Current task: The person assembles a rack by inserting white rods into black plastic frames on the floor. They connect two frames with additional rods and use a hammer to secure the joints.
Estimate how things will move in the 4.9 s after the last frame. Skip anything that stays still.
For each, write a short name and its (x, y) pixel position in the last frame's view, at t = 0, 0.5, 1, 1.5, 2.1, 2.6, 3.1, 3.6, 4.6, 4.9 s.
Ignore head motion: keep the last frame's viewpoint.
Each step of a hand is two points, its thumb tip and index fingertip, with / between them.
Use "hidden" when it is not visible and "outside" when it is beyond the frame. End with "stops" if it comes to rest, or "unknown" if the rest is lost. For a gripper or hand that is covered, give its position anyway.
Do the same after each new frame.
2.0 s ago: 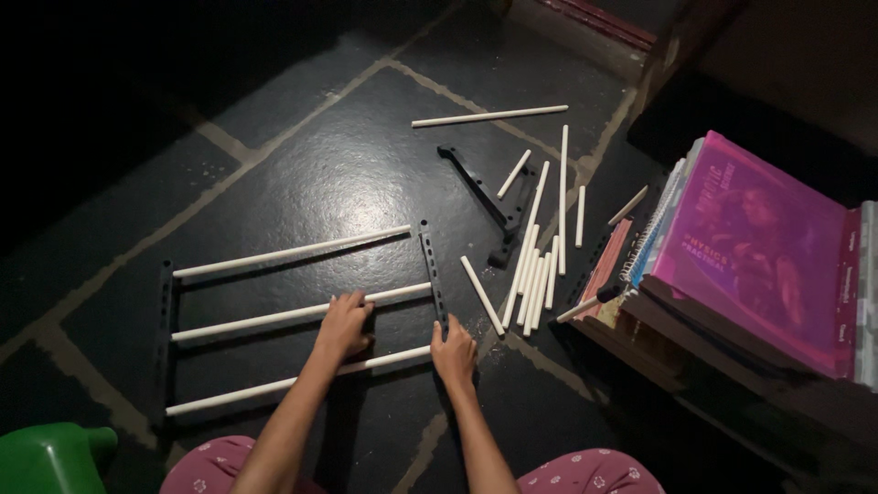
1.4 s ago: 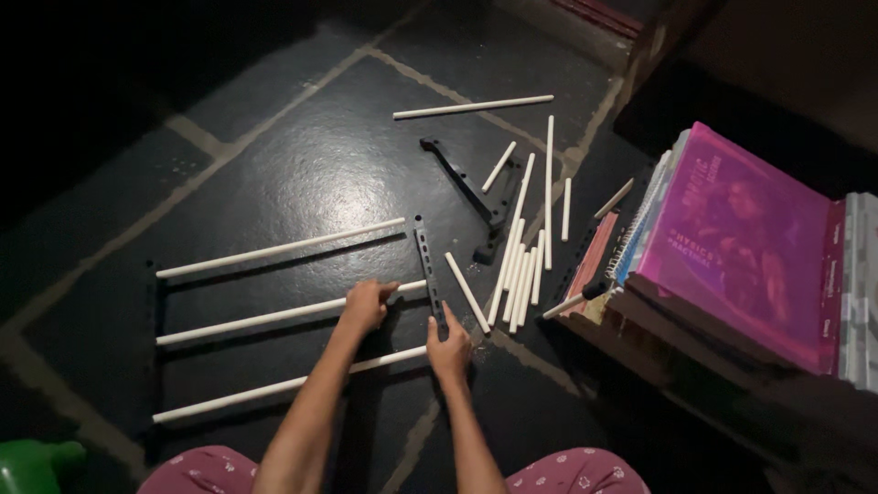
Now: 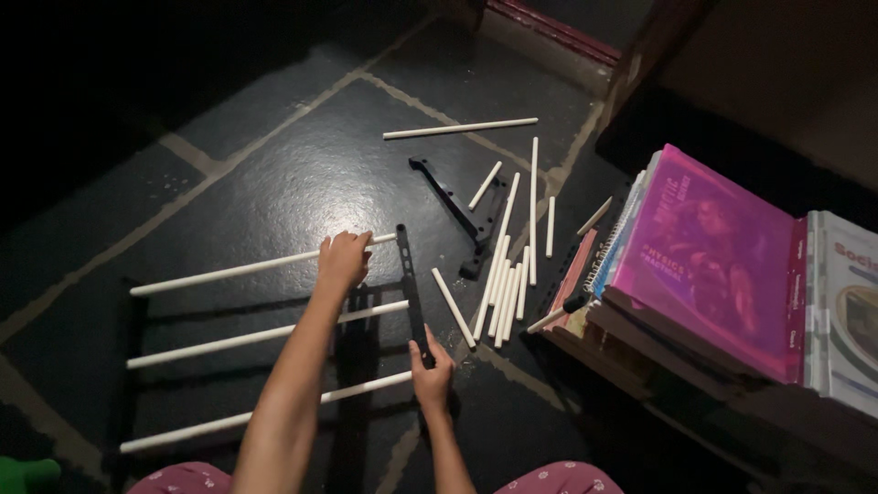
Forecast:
left hand: (368, 256)/(369, 238) (357, 247)/(366, 241) (357, 246)/(366, 243) (357, 246)/(363, 247) (358, 250)/(364, 250) (355, 253)/(364, 252) (355, 256)/(361, 255) (352, 251)/(359, 251) (357, 247)/(364, 247) (357, 241)/(366, 238)

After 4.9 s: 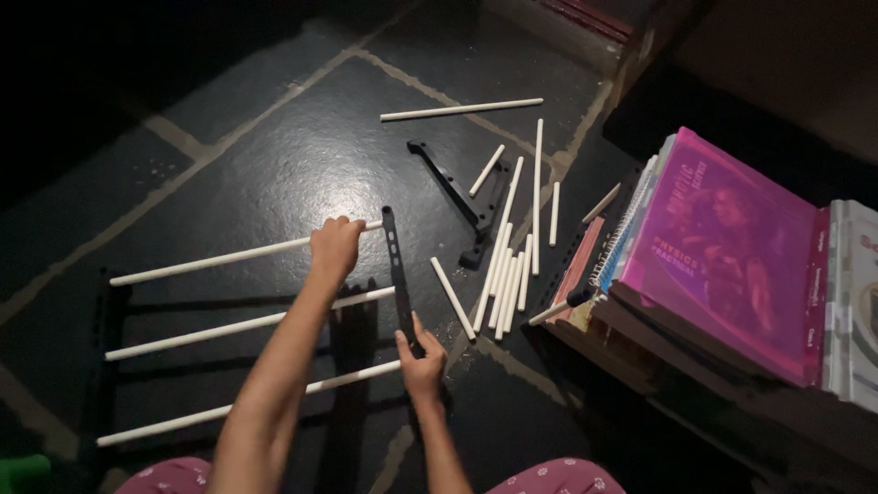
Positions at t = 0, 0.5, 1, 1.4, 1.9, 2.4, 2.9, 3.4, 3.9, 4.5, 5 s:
rack shelf of three white rods and two black frames: (252, 324) (311, 328) (267, 398) (166, 469) (150, 458) (161, 407) (132, 469) (140, 477) outside (269, 295) (203, 298)
left hand: (355, 231)/(364, 228) (358, 150)/(371, 124) (306, 101)/(324, 88) (170, 42)/(235, 107) (205, 67)/(207, 99) (180, 84)/(144, 69) (167, 96)/(140, 59) (166, 101)/(168, 84) (232, 247)/(230, 230) (318, 383)/(285, 365) (408, 464)/(378, 394)
right hand: (399, 334)/(412, 311) (455, 278)/(470, 241) (427, 279)/(441, 205) (334, 336)/(356, 254) (287, 342)/(299, 264) (247, 363)/(255, 283) (288, 366)/(290, 271) (318, 355)/(313, 276) (545, 287)/(552, 221) (409, 316)/(427, 294) (371, 330)/(375, 303)

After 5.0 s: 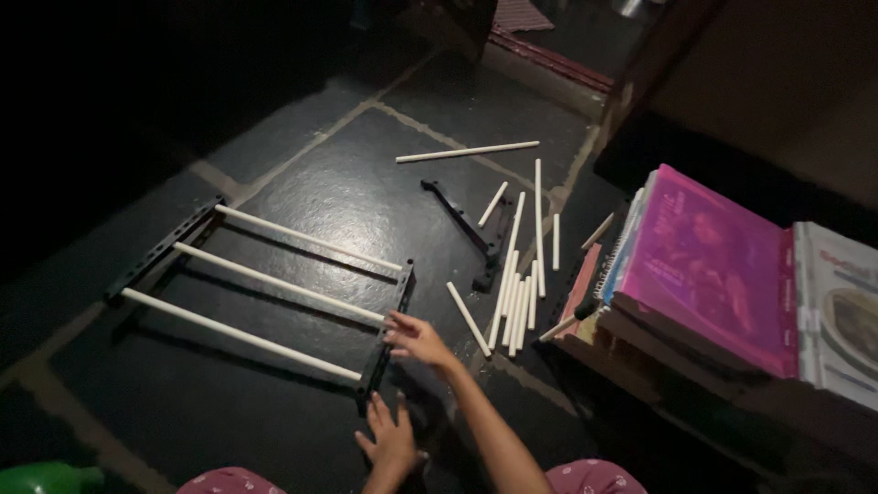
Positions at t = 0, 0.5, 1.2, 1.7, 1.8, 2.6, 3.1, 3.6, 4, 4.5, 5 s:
rack shelf of three white rods and two black frames: (277, 283) (239, 278) stops
black plastic side frame: (497, 244) (497, 244) (490, 258) (504, 278) (499, 278) (407, 310) (401, 319) (390, 312) (380, 320) (389, 365) (390, 395)
long white rod: (508, 269) (508, 269) (508, 269) (508, 269) (508, 269) (508, 269) (508, 269) (508, 269) (502, 269) (498, 239) (458, 228)
left hand: (428, 459)/(397, 396) (423, 445)/(358, 380) (426, 445)/(362, 386) (424, 457)/(361, 388) (422, 456)/(362, 388) (324, 402)/(275, 381) (411, 415)/(399, 374) (407, 369)/(399, 358) (391, 382)/(373, 367) (318, 404)/(321, 383) (327, 407)/(328, 383)
right hand: (391, 335)/(392, 312) (485, 301)/(487, 299) (469, 302)/(488, 294) (486, 312)/(486, 320) (471, 324)/(472, 333) (419, 375)/(431, 356) (454, 339)/(458, 335) (492, 333)/(496, 335) (483, 340)/(487, 346) (480, 327)/(478, 324) (429, 365)/(431, 354)

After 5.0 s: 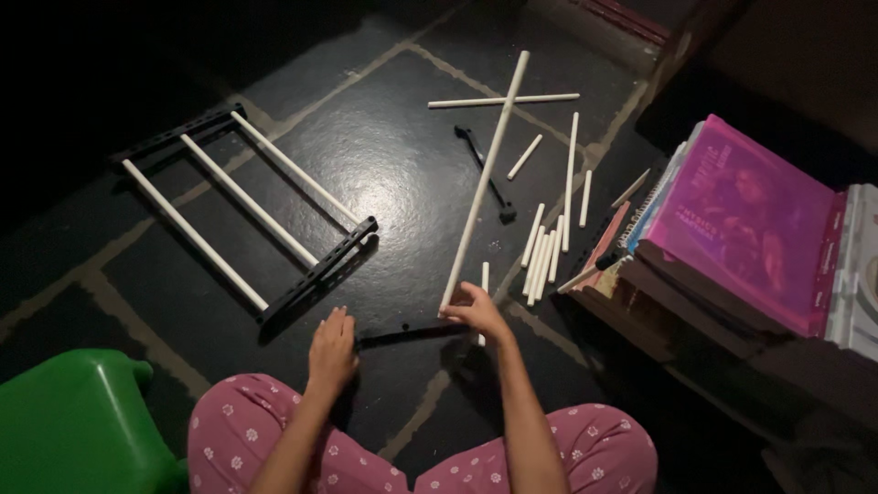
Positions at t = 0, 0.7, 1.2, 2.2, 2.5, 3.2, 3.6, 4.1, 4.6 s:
black plastic side frame: (406, 335) (407, 320) (408, 321) (406, 324) (405, 323) (409, 323) (407, 316) (405, 302) (408, 304)
long white rod: (484, 181) (588, 225) (582, 223) (510, 221) (516, 225) (506, 213) (525, 234) (476, 175) (476, 175)
left hand: (347, 339)/(349, 317) (360, 351)/(365, 338) (359, 356)/(366, 338) (362, 352)/(365, 340) (359, 356)/(364, 339) (361, 356)/(366, 339) (365, 347)/(367, 335) (374, 344)/(369, 334) (377, 345)/(373, 338)
right hand: (445, 310)/(447, 300) (469, 286)/(475, 280) (464, 284)/(469, 281) (451, 287)/(455, 282) (447, 287)/(453, 280) (465, 250)/(464, 267) (449, 281)/(459, 276) (517, 270)/(524, 267) (543, 267)/(546, 263)

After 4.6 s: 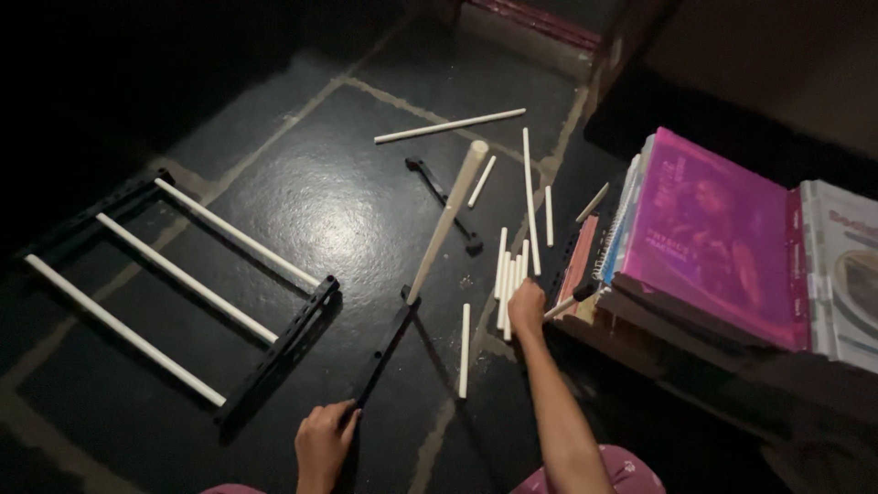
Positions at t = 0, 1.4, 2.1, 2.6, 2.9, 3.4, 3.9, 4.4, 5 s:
black plastic side frame: (383, 357) (384, 354) (383, 356) (382, 355) (380, 355) (371, 353) stops
long white rod: (531, 200) (496, 169) (489, 153) (520, 160) (519, 172) (509, 199) (509, 249) (513, 232) (519, 265)
long white rod: (450, 125) (450, 125) (450, 125) (465, 178) (462, 176) (462, 198) (447, 234) (434, 250) (434, 250)
black plastic side frame: (443, 203) (443, 203) (443, 203) (443, 203) (443, 203) (426, 220) (411, 236) (399, 258) (399, 258)
right hand: (520, 288)/(522, 282) (500, 179)/(501, 179) (491, 168)/(497, 165) (552, 153)/(545, 148) (540, 174)/(541, 171) (534, 198)/(540, 194) (539, 244)/(541, 236) (598, 259)/(584, 259) (430, 343)/(428, 337)

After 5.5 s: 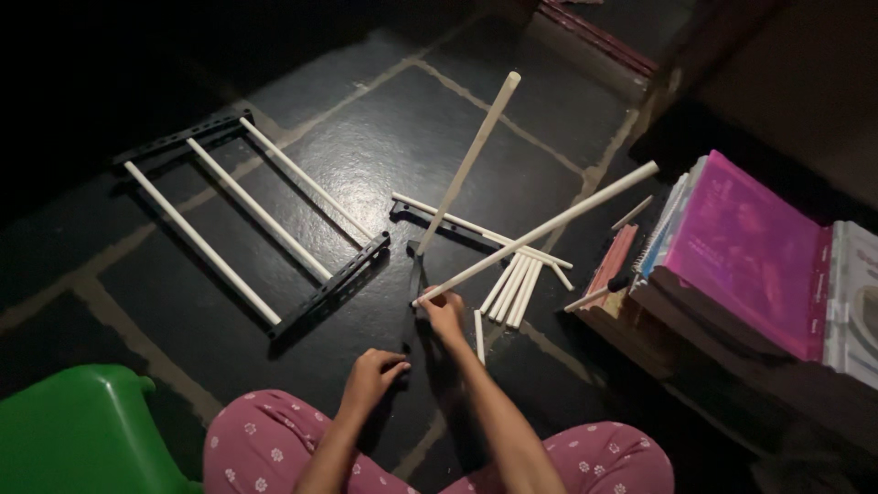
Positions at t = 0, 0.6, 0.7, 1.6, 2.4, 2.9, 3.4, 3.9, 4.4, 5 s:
long white rod: (535, 233) (509, 221) (495, 218) (482, 215) stops
long white rod: (481, 231) (481, 231) (481, 231) (481, 231) (481, 231) (482, 211) (579, 238) (556, 272) (539, 279) (508, 272)
right hand: (420, 299)/(426, 294) (412, 300)/(419, 293) (411, 302)/(417, 296) (460, 291)/(465, 282) (522, 256)/(521, 250) (515, 258)/(524, 252) (505, 277)/(506, 273) (458, 321)/(470, 310) (442, 327)/(456, 318) (429, 336)/(439, 323)

